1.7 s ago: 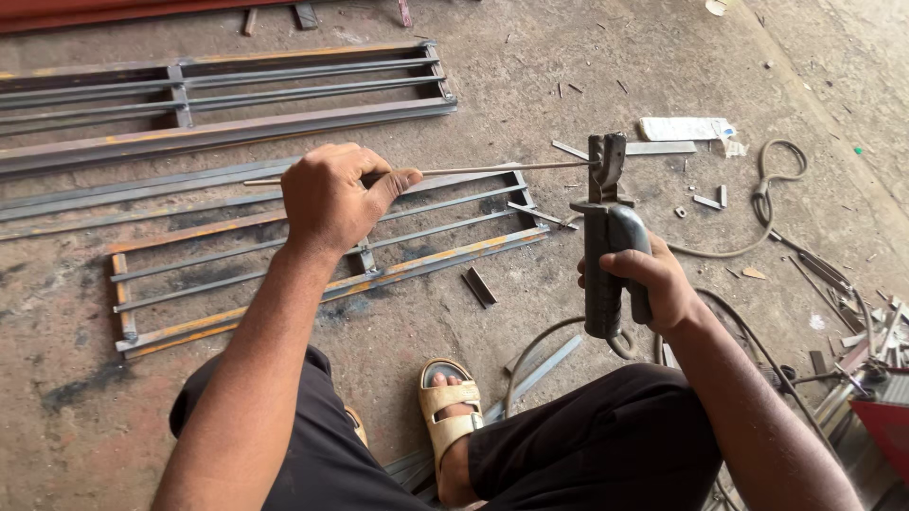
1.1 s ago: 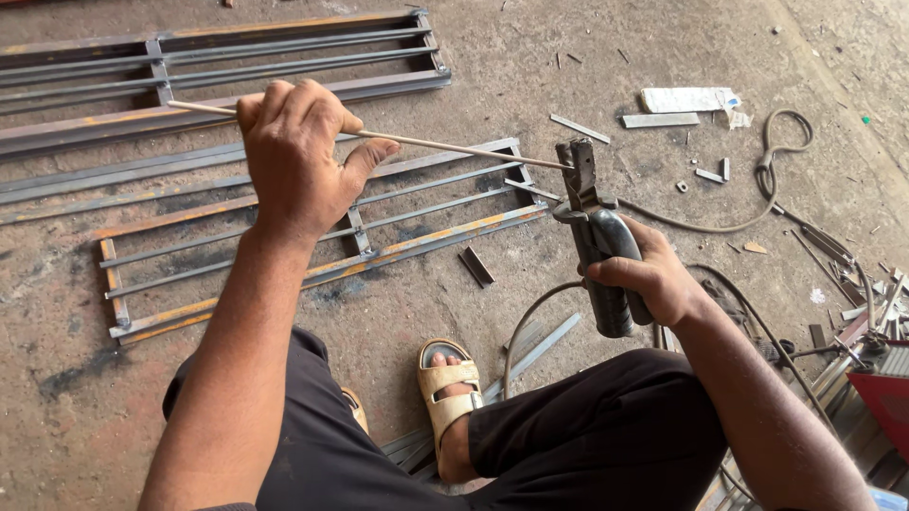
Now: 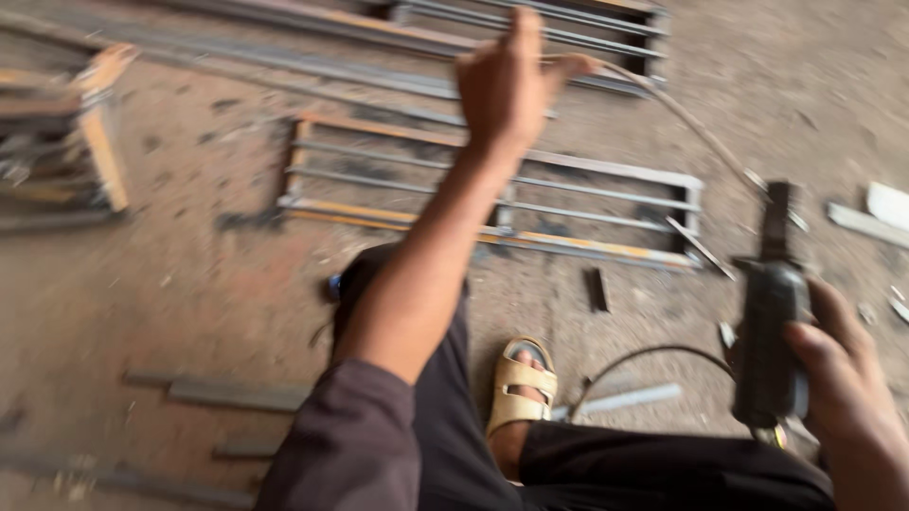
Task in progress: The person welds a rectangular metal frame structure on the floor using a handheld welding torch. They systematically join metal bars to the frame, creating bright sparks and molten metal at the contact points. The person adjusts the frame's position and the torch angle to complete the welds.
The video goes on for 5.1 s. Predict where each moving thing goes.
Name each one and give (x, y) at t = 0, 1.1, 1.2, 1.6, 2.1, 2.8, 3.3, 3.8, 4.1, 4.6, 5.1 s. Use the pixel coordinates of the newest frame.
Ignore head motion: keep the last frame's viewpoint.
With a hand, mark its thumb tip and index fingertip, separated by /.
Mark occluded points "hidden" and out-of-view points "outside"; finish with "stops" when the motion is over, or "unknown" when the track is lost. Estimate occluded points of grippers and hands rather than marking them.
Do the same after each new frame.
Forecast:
black welding electrode holder: (774, 305) (660, 203) (649, 202) (640, 218) (640, 228) (672, 205) (584, 155) (505, 174) (499, 194) (440, 230) (445, 239)
thin welding rod: (668, 102) (425, 129) (413, 127) (434, 97) (434, 97) (471, 89) (433, 119) (403, 142) (397, 155) (319, 211) (334, 217)
left hand: (584, 40)/(537, 43) (550, 134)/(497, 131) (554, 134)/(498, 136) (544, 131)/(504, 119) (533, 132)/(495, 119) (562, 104)/(513, 53) (532, 182)/(575, 200) (532, 204)/(513, 229) (514, 206)/(507, 226) (445, 229)/(453, 250) (443, 235)/(463, 261)
right hand: (794, 329)/(780, 288) (713, 232)/(644, 202) (679, 248)/(641, 208) (648, 273)/(628, 230) (650, 284)/(626, 232) (710, 231)/(678, 216) (558, 204)/(597, 135) (541, 223)/(541, 154) (540, 212)/(522, 166) (463, 248)/(437, 224) (474, 255)/(444, 222)

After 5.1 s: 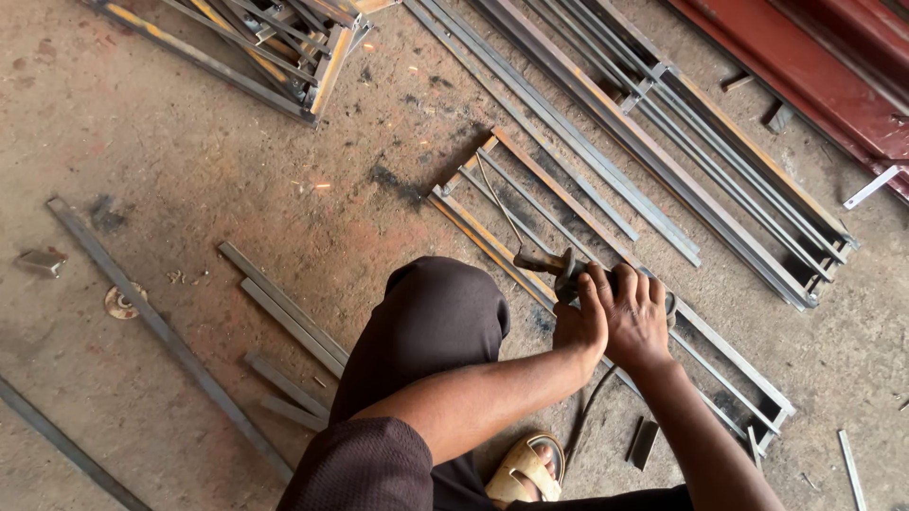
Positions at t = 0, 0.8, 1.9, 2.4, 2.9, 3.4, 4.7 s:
left hand: (586, 276)/(576, 305) (597, 289)/(580, 282) (572, 294)/(570, 270) (595, 284)/(592, 288) (589, 284)/(587, 278) (595, 280)/(577, 271) (595, 287)/(579, 317)

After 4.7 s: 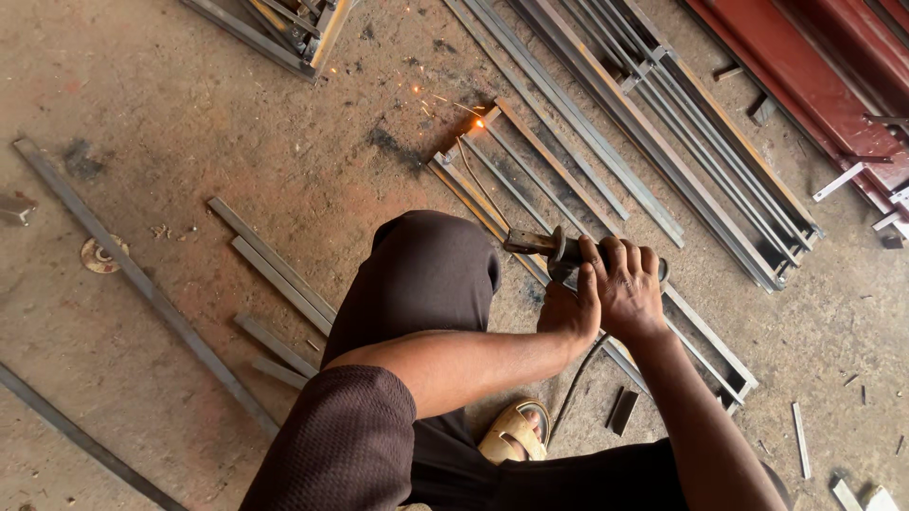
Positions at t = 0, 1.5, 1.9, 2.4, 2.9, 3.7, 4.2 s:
black welding electrode holder: (571, 255) (563, 256) (562, 255) (561, 259) (561, 256) outside outside
left hand: (590, 268)/(569, 298) (585, 269)/(572, 278) (582, 265)/(557, 289) (583, 264)/(576, 272) (583, 263)/(572, 271) outside outside
right hand: (589, 282)/(584, 233) (579, 285)/(576, 234) (575, 289)/(574, 234) (574, 283)/(574, 235) (574, 285)/(571, 235) outside outside

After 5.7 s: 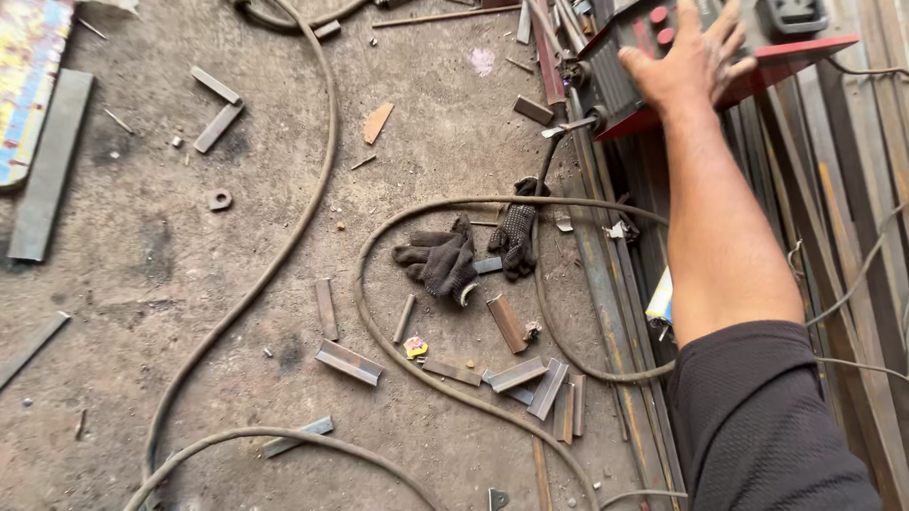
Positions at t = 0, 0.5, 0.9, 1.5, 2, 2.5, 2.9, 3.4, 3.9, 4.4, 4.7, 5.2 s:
right hand: (631, 57)/(686, 1) (645, 42)/(684, 31) (598, 187)/(693, 125) outside unknown

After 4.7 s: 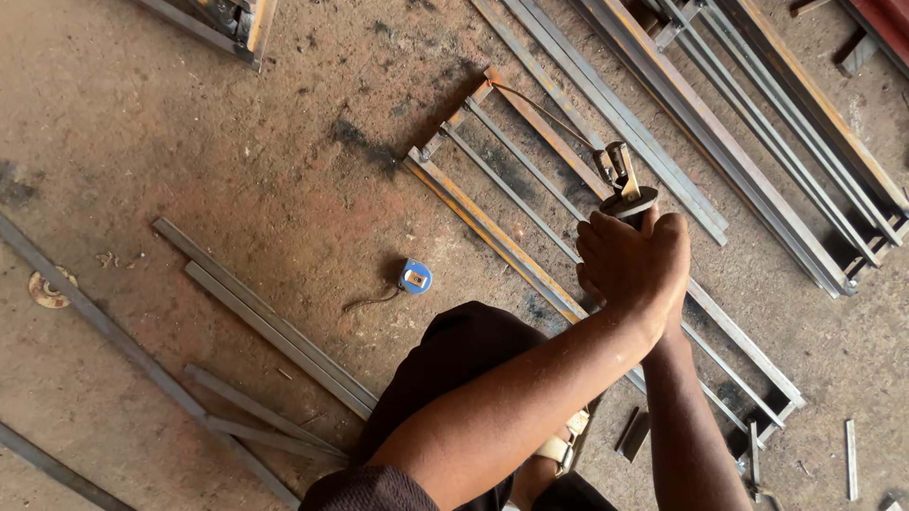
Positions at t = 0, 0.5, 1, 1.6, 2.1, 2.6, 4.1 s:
black welding electrode holder: (629, 206) (628, 201) (621, 201) (618, 197) (626, 196) (621, 198) (608, 226)
thin welding rod: (545, 111) (543, 104) (537, 115) (535, 115) (542, 103) (537, 110) (535, 126)
left hand: (659, 212)/(608, 224) (660, 220)/(608, 222) (661, 215)/(602, 221) (662, 213)/(602, 216) (660, 213)/(603, 217) (656, 213)/(597, 219) (698, 271)/(638, 239)
right hand: (658, 226)/(607, 220) (651, 212)/(606, 229) (650, 212)/(595, 212) (645, 209)/(595, 213) (646, 213)/(600, 218) (649, 224)/(605, 217) (647, 241)/(645, 213)

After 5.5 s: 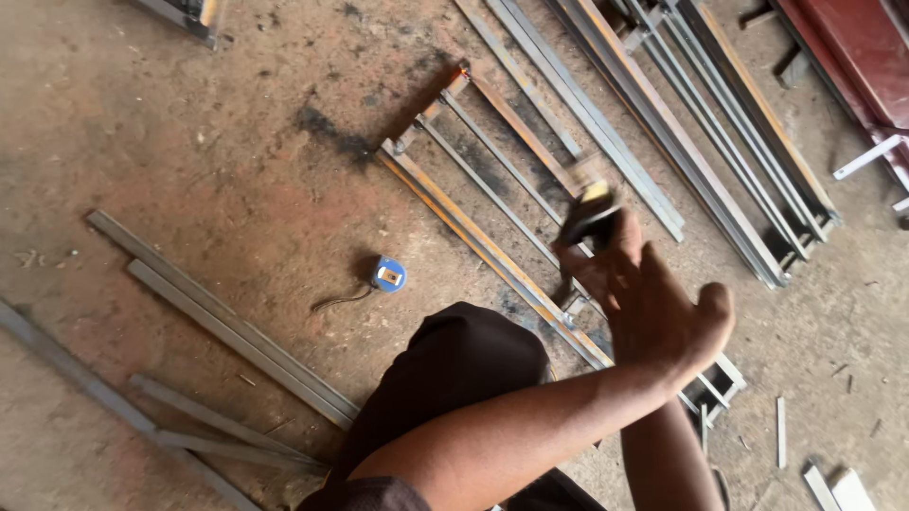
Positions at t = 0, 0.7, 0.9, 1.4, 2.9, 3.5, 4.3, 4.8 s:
black welding electrode holder: (592, 216) (576, 241) (580, 239) (584, 233) (593, 229) stops
thin welding rod: (523, 121) (492, 131) (484, 134) (503, 134) (522, 131) (526, 126) (513, 132) (515, 129)
left hand: (700, 284)/(627, 232) (737, 311)/(681, 254) (738, 312)/(684, 255) (731, 314)/(675, 283) (733, 306)/(677, 267) (736, 307)/(682, 267) (735, 303)/(675, 260) (741, 303)/(682, 267)
right hand: (616, 259)/(645, 229) (554, 266)/(584, 222) (551, 261)/(589, 212) (561, 259)/(603, 210) (556, 255)/(590, 211) (559, 248)/(590, 206) (554, 253)/(591, 209) (554, 251)/(586, 214)

